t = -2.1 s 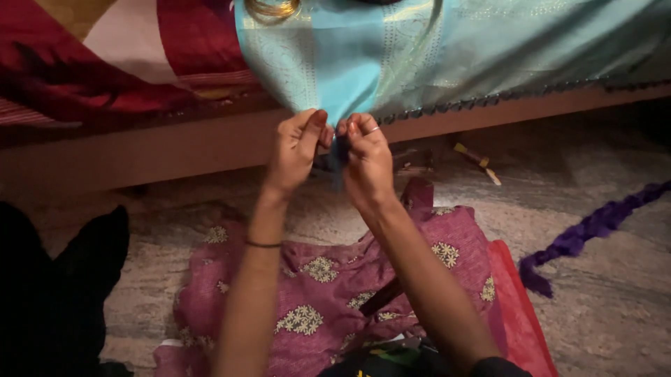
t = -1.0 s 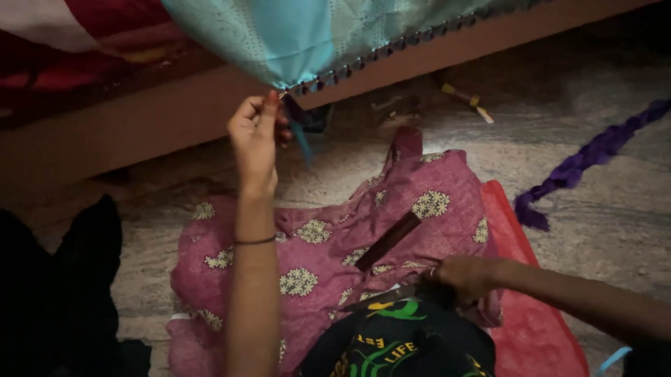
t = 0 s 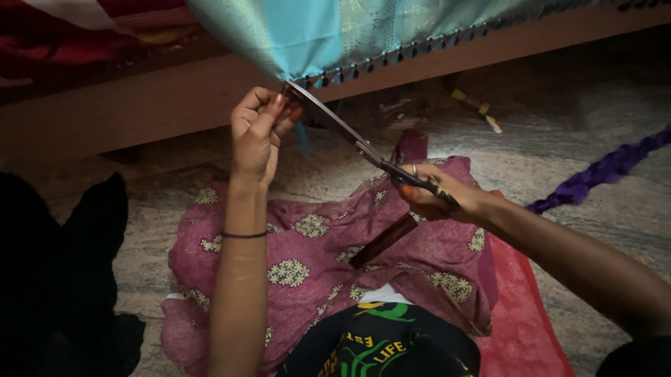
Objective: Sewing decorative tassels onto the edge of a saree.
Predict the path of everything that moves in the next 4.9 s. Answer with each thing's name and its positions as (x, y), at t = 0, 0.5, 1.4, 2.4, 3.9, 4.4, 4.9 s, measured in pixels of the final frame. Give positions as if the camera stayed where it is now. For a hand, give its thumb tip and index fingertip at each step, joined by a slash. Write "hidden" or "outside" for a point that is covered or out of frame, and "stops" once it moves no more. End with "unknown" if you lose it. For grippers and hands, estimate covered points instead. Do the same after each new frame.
light blue saree with tassels: (335, 31) (333, 7) (327, 8) (333, 24) (311, 29) (311, 29) (300, 19)
black-handled scissors: (370, 153) (373, 142) (380, 103) (365, 105) (382, 303) stops
short light blue thread bundle: (302, 138) (292, 97) (286, 141) (286, 137) (296, 171) (303, 244) (247, 277)
left hand: (278, 95)/(281, 99) (270, 81)/(273, 82) (282, 97)/(294, 99) (280, 104)/(279, 119) (264, 127)/(271, 123) (263, 122)/(267, 117) (242, 93)/(241, 88)
right hand: (412, 193)/(413, 196) (409, 182)/(418, 187) (414, 157)/(438, 132) (404, 153)/(425, 138) (324, 212)/(321, 215) (293, 274)/(290, 279) (266, 260)/(269, 258)

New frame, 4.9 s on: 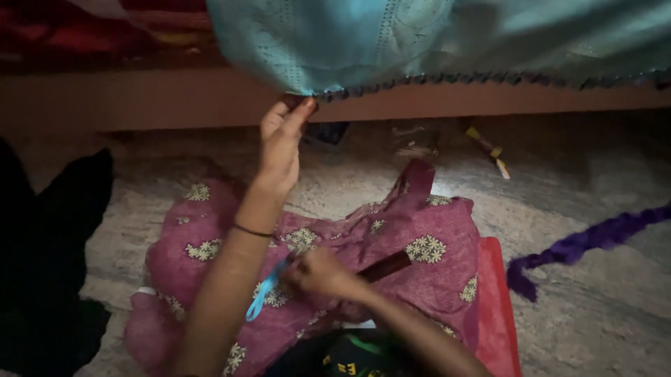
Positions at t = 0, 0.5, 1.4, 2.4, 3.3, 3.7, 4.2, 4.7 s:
light blue saree with tassels: (372, 40) (375, 38) (393, 56) (282, 46) hidden hidden hidden hidden
short light blue thread bundle: (267, 288) (267, 281) (265, 270) stops
braided purple thread skein: (585, 241) (585, 241) (585, 241) (585, 241) (563, 279) (559, 266) (578, 307) (551, 277)
left hand: (307, 105)/(307, 100) (308, 121)/(306, 116) (313, 114)/(314, 117) (220, 106)/(229, 95) (314, 262)/(321, 254) (317, 259)/(325, 256) (405, 274)/(420, 258) (394, 281)/(400, 265)
right hand: (288, 274)/(289, 271) (342, 110)/(338, 103) (407, 109)/(399, 108) (383, 185)/(383, 176) (502, 285)/(511, 292) (510, 270)/(513, 266) (445, 298)/(453, 282) (412, 300)/(419, 273)

